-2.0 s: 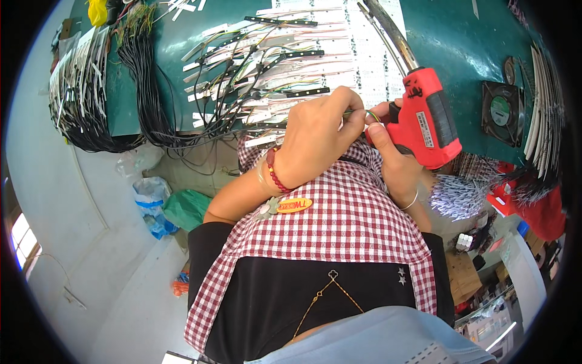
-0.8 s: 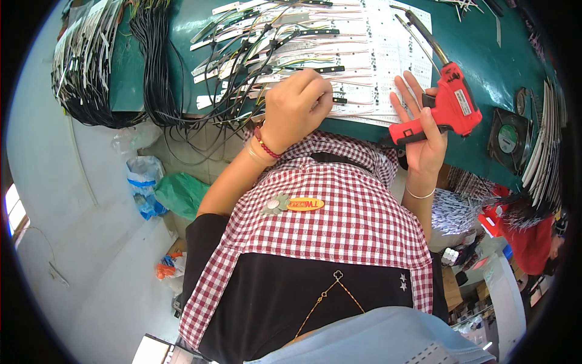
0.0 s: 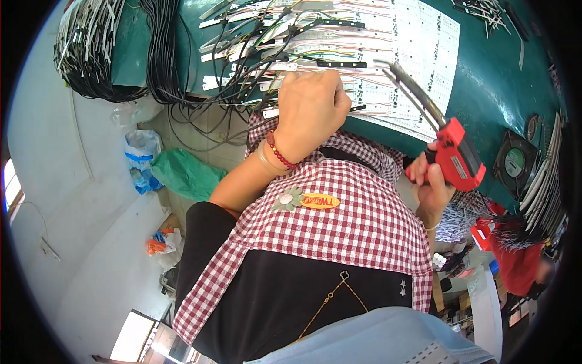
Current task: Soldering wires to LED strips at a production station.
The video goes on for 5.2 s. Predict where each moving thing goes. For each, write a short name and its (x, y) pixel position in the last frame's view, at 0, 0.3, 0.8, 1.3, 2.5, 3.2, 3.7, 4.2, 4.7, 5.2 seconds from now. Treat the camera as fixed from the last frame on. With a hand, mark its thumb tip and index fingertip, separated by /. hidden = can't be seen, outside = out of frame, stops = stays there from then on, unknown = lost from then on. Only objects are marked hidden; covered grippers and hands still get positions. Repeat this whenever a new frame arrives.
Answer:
red soldering gun: (453, 153) (439, 161) (438, 161) (438, 165) (430, 171) (438, 169) (432, 169) (454, 165) (474, 160) (489, 160)
left hand: (338, 93)/(333, 95) (338, 91)/(334, 95) (338, 89)/(335, 93) (339, 88)/(337, 92) (340, 93)/(338, 91) (342, 96)/(341, 94) (341, 95)/(341, 92) (340, 84)/(335, 76) outside/(151, 1) outside
right hand: (433, 164)/(430, 141) (422, 175)/(421, 157) (418, 174)/(418, 159) (414, 176)/(414, 165) (406, 181)/(411, 173) (414, 182)/(417, 169) (407, 181)/(412, 170) (431, 177)/(429, 154) (458, 167)/(455, 146) (475, 164)/(470, 142)

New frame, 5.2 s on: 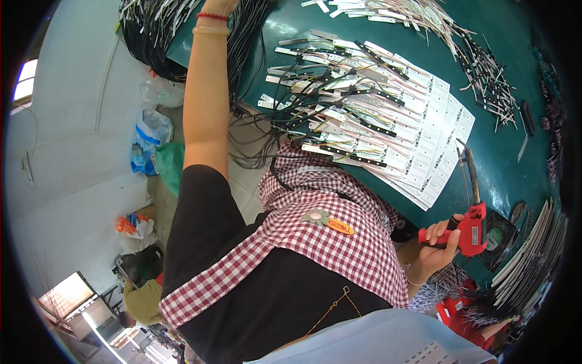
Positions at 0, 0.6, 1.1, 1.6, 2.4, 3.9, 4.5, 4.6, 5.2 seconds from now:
red soldering gun: (471, 229) (483, 212) (485, 213) (490, 212) (477, 207) (439, 239) (422, 242) stops
black cable with colored leads: hidden (294, 53) (338, 33) stops
black cable with colored leads: hidden hidden (226, 23) (446, 38) (439, 191) (339, 150) (343, 150) stops
left hand: outside (401, 64)/(400, 60) (223, 22)/(219, 27) (433, 30)/(434, 35) (436, 192)/(440, 189) (393, 157)/(390, 156) stops
right hand: (458, 231)/(458, 213) (471, 218)/(466, 196) (474, 216)/(470, 199) (475, 214)/(476, 193) (447, 196)/(466, 186) (420, 234)/(429, 221) (400, 241)/(408, 232) (399, 241)/(405, 234) (395, 243)/(404, 234)

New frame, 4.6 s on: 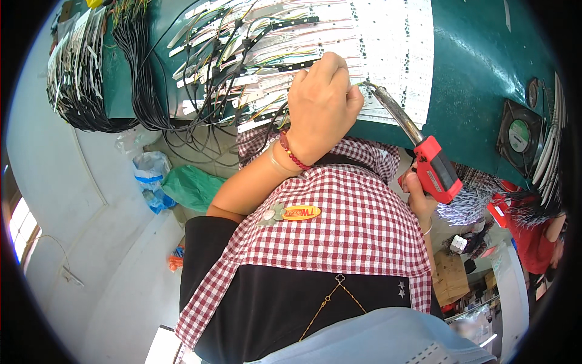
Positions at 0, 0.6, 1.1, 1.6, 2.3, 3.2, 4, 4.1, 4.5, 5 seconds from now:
red soldering gun: (435, 167) (434, 170) (435, 172) (433, 171) (440, 176) (443, 177) (431, 172) (434, 173) (444, 175) (474, 121)
black cable with colored leads: (280, 111) (282, 109) (281, 109) (281, 108) (282, 107) (290, 99) (289, 102) (289, 101) (288, 101) hidden
right hand: (406, 175)/(411, 165) (404, 178)/(411, 164) (407, 178)/(413, 165) (404, 180)/(411, 166) (412, 179)/(419, 162) (414, 181)/(421, 162) (402, 178)/(406, 171) (405, 178)/(410, 169) (416, 176)/(422, 155) (450, 125)/(447, 94)

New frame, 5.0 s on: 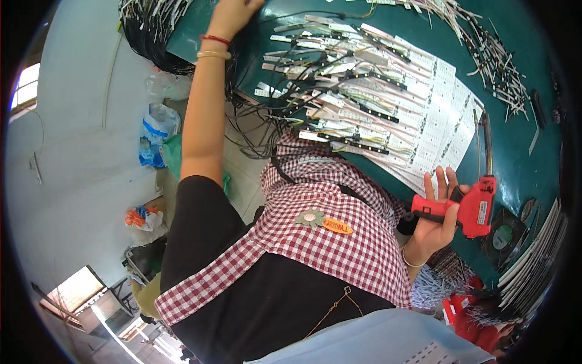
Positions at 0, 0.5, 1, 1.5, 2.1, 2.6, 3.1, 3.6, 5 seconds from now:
red soldering gun: (476, 207) (491, 214) (495, 213) (488, 185) (474, 177) (473, 173) (473, 171) (468, 174) (456, 209)
black cable with colored leads: (335, 15) (350, 12) (426, 25) (437, 170) (431, 161) (428, 167) (428, 167) (428, 154) (376, 99)
left hand: outside (346, 17)/(337, 11) (387, 67)/(376, 71) (424, 167)/(422, 164) (409, 154)/(413, 150) (396, 156)/(407, 157) (394, 157)/(407, 160) (405, 141)/(407, 141) (402, 121)/(400, 119)
right hand: (458, 204)/(464, 182) (473, 213)/(480, 193) (475, 211)/(481, 190) (463, 185)/(470, 162) (439, 171)/(458, 155) (439, 172)/(454, 155) (436, 170)/(452, 152) (428, 172)/(444, 157) (430, 208)/(444, 192)

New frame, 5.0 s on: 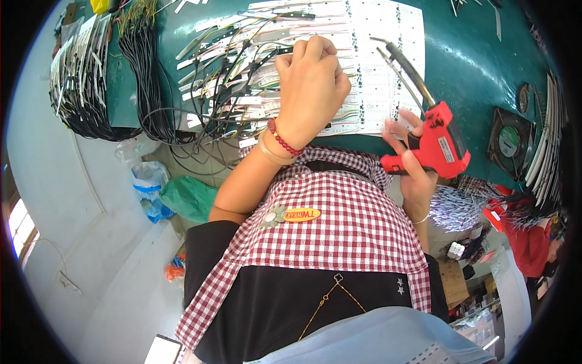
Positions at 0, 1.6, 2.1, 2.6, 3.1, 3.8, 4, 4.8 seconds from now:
red soldering gun: (440, 140) (429, 153) (430, 156) (435, 160) (432, 160) (428, 161) (423, 163) (443, 135)
right hand: (410, 151)/(419, 127) (407, 166)/(405, 150) (410, 167)/(406, 152) (413, 170)/(412, 152) (410, 170)/(409, 150) (404, 172)/(405, 156) (398, 172)/(401, 156) (430, 140)/(418, 117)

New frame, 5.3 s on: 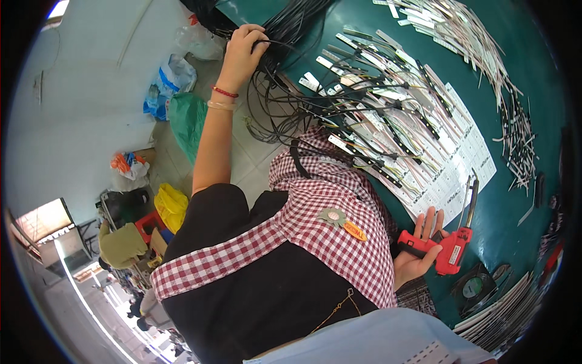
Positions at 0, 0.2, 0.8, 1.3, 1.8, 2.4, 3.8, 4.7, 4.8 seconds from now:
red soldering gun: (451, 250) (452, 250) (454, 248) (453, 248) (453, 247) (452, 250) (460, 238) (453, 234) (453, 234)
black cable with colored leads: (273, 42) (255, 37) (274, 48) (276, 79) (272, 18) outside (397, 100) (400, 108) (400, 108)
left hand: (262, 44)/(266, 37) (253, 20)/(257, 17) (260, 59)/(265, 50) (263, 113)/(275, 93) (274, 20)/(269, 24) outside (447, 140)/(444, 135) stops
right hand: (445, 246)/(445, 227) (446, 246)/(445, 228) (447, 243)/(447, 228) (446, 243)/(446, 226) (446, 242)/(446, 226) (445, 245)/(446, 228) (449, 238)/(450, 224) (439, 234)/(437, 229) (438, 233)/(436, 229)

